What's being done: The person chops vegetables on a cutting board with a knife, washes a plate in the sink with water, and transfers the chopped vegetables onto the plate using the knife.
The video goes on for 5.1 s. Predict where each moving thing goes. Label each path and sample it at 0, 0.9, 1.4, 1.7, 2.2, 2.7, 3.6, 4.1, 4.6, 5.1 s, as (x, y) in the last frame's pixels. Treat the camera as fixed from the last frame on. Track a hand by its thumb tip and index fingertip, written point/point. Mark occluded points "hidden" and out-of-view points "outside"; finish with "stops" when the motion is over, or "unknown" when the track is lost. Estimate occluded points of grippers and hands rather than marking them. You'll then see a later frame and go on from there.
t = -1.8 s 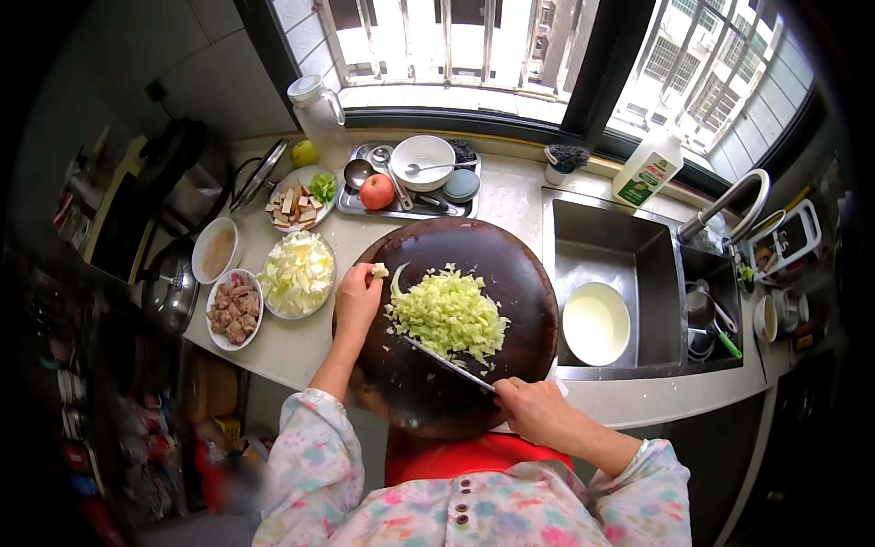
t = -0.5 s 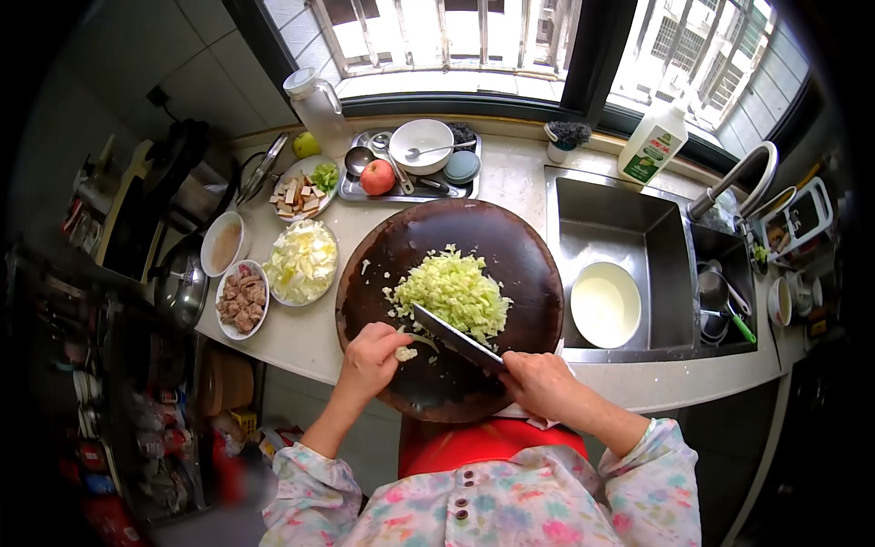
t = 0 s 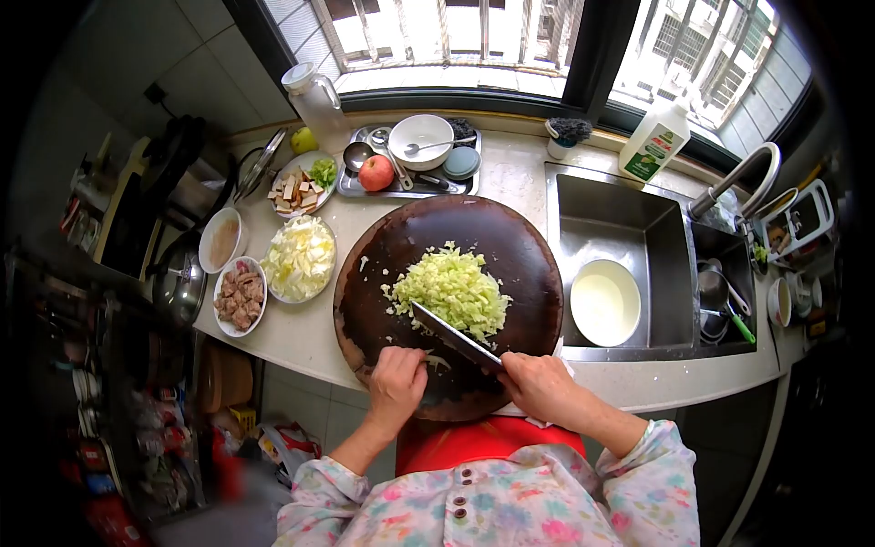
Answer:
steel cleaver with dark handle: (455, 336) (425, 364) (425, 353) (409, 355) (415, 343) (413, 343) (409, 350) (407, 355) (402, 360) (397, 362)
small pale cabbage pieces: (432, 360) hidden hidden (395, 355) (407, 344) hidden hidden hidden hidden hidden
left hand: (420, 364)/(423, 357) (422, 362)/(419, 357) (419, 366)/(418, 360) (389, 369)/(389, 362) (410, 357)/(410, 351) (403, 352)/(401, 351) (403, 357)/(405, 349) (395, 360)/(393, 356) stops
right hand: (501, 378)/(510, 372) (488, 410)/(479, 391) (480, 398)/(480, 388) (455, 404)/(463, 393) (465, 387)/(466, 373) (467, 392)/(469, 376) (470, 396)/(466, 384) (469, 401)/(466, 387) (463, 406)/(460, 392) (456, 408)/(456, 393)

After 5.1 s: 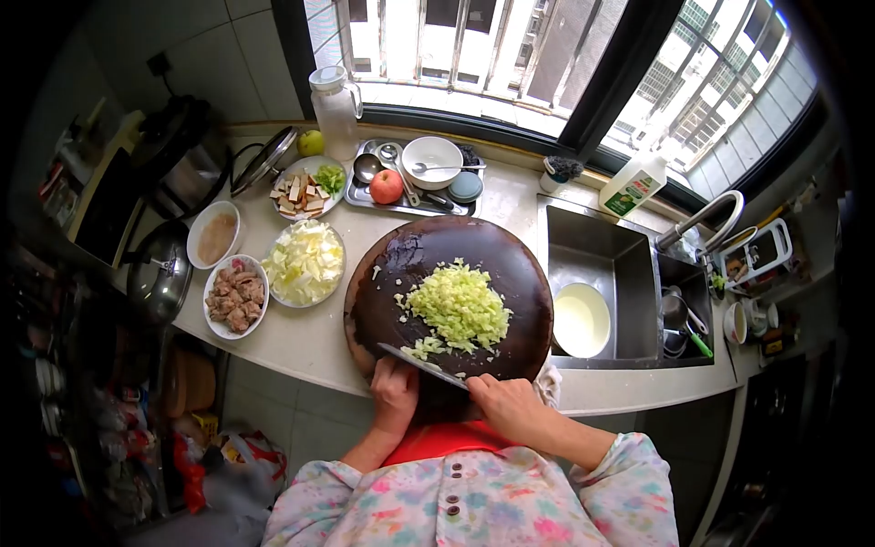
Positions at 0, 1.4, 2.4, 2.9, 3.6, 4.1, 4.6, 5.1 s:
steel cleaver with dark handle: (422, 365) (423, 317) (540, 313) (483, 313) (431, 342) (452, 343) (470, 322) (474, 333)
left hand: (410, 368)/(411, 365) (386, 320)/(387, 316) (419, 286)/(424, 269) (407, 331)/(407, 331) (404, 343)/(403, 344) (399, 280)/(401, 282) (397, 274)/(394, 272) (399, 289)/(398, 290)
right hand: (478, 406)/(479, 392) (468, 368)/(470, 359) (546, 364)/(550, 365) (509, 377)/(509, 361) (478, 391)/(478, 378) (503, 375)/(504, 362) (537, 324)/(544, 314) (537, 334)/(544, 323)

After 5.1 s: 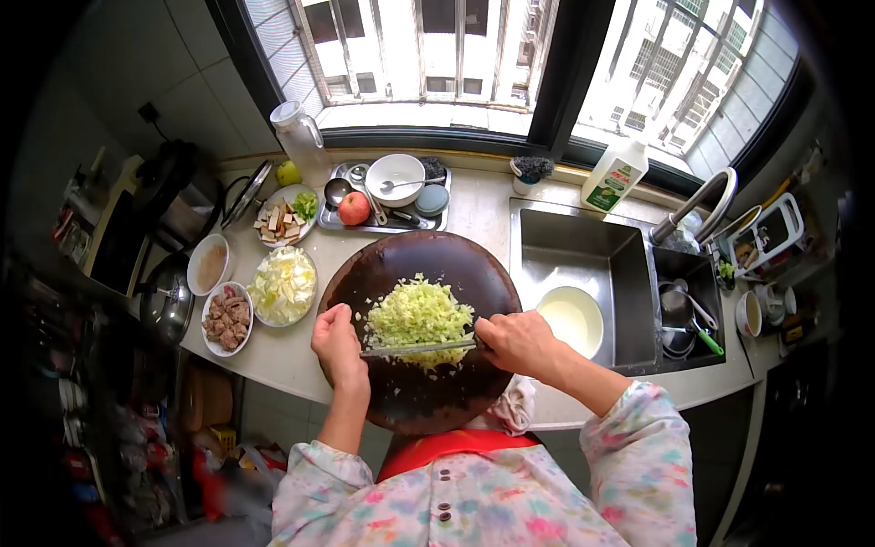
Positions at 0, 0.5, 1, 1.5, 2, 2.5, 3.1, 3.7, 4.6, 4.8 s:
steel cleaver with dark handle: (417, 349) (422, 344) (426, 331) (485, 314) (421, 330) (414, 343) (452, 313) (462, 317) (417, 356) (410, 351)
left hand: (345, 308)/(346, 309) (347, 309)/(348, 310) (353, 278)/(352, 278) (485, 235)/(482, 236) (397, 247)/(398, 249) (359, 274)/(360, 278) (377, 274)/(378, 272) (446, 385)/(446, 375) (362, 292)/(361, 292) (351, 285)/(350, 285)
right hand: (486, 349)/(493, 337) (492, 333)/(495, 326) (494, 343)/(504, 331) (500, 379)/(515, 355) (468, 386)/(476, 362) (484, 367)/(490, 357) (510, 369)/(515, 353) (495, 380)/(507, 360) (474, 382)/(479, 367) (479, 382)/(471, 351)

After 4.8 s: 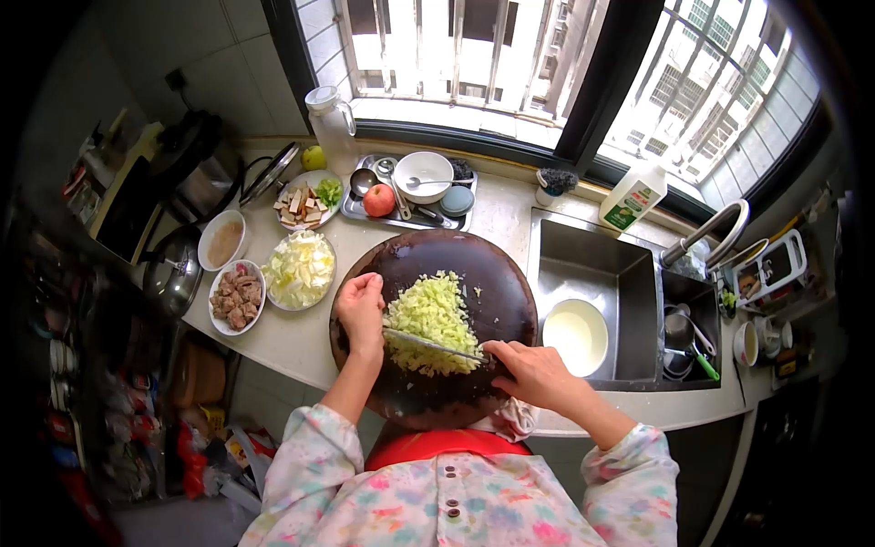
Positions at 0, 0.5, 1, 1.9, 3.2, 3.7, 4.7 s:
steel cleaver with dark handle: (432, 346) (430, 360) (430, 366) (428, 324) (480, 353) (496, 269) (432, 339)
left hand: (377, 276)/(376, 276) (367, 296)/(366, 296) (366, 311)/(366, 311) (363, 273)/(362, 275) (467, 353)/(444, 319) (361, 337)/(359, 327) (371, 277)/(373, 277)
right hand: (498, 382)/(493, 350) (505, 383)/(509, 364) (506, 385)/(511, 368) (499, 344)/(508, 331) (543, 366)/(547, 367) (536, 315)/(537, 305) (489, 364)/(491, 337)

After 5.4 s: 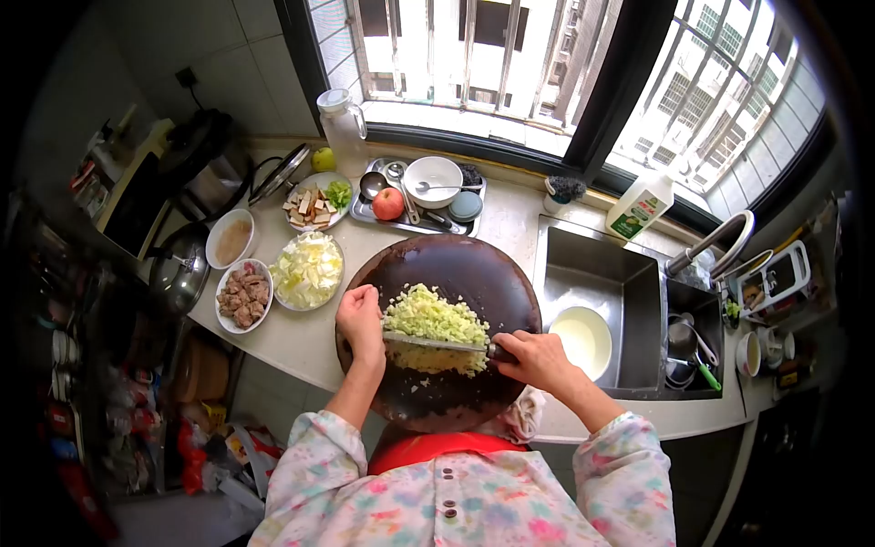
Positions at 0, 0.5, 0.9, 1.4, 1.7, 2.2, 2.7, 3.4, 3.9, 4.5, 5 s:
steel cleaver with dark handle: (433, 345) (432, 352) (433, 345) (436, 354) (430, 382) (427, 347) (435, 337) (437, 327) (443, 328) (489, 298) (465, 317)
left hand: (372, 289)/(372, 289) (365, 300)/(365, 300) (369, 296)/(369, 297) (376, 309)/(374, 308) (369, 339)/(368, 339) (365, 299)/(365, 299) (377, 286)/(378, 287) (374, 267)/(373, 268) (386, 272)/(385, 273) (421, 275)/(418, 271) (402, 322)/(401, 317)
right hand: (500, 363)/(500, 343) (499, 362)/(508, 344) (496, 364)/(508, 349) (502, 361)/(512, 346) (503, 389)/(513, 374) (491, 368)/(501, 353) (496, 359)/(508, 344) (505, 359)/(519, 341) (508, 357)/(522, 342) (530, 356)/(543, 350) (504, 382)/(518, 364)

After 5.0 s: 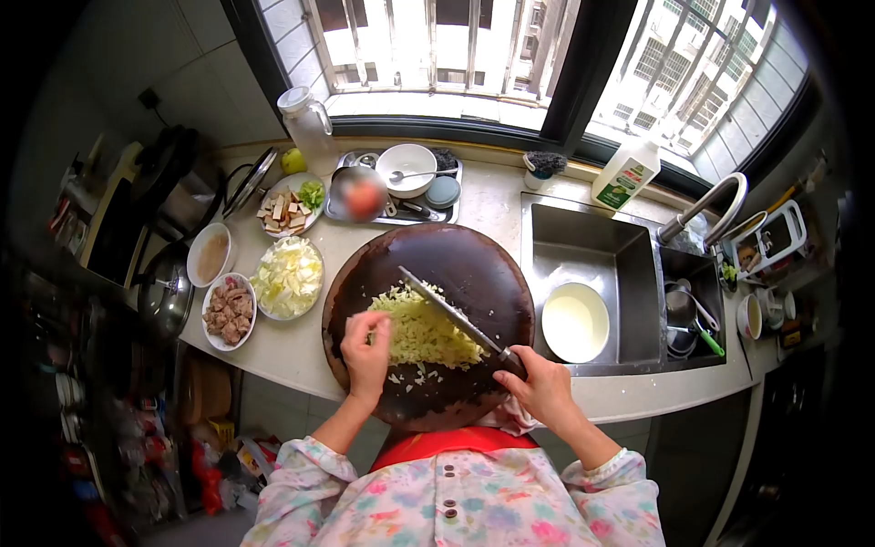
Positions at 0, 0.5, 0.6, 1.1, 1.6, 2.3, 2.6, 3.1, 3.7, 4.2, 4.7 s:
steel cleaver with dark handle: (450, 312) (426, 341) (417, 344) (411, 341) (419, 336) (424, 335) (424, 320) (429, 332) (468, 323) (524, 325) (477, 325)
pile of chopped green cabbage: (424, 330) (424, 330) (424, 330) (424, 330) (424, 330) (424, 330) (424, 330) (424, 330) (397, 326) (422, 329) (425, 324)
left hand: (386, 323)/(384, 318) (367, 271)/(368, 272) (354, 269)/(356, 271) (347, 280)/(349, 281) (356, 276)/(357, 277) (371, 258)/(372, 259) (378, 245)/(380, 249) (376, 261)/(378, 264) (467, 324)/(466, 316) (362, 299)/(359, 288) (415, 319)/(409, 303)
right hand: (498, 375)/(512, 355) (483, 375)/(495, 359) (482, 380)/(495, 362) (478, 377)/(490, 362) (483, 368)/(496, 353) (489, 367)/(504, 353) (472, 363)/(490, 352) (484, 373)/(499, 358) (495, 403)/(500, 399) (538, 402)/(542, 396) (473, 409)/(481, 405)

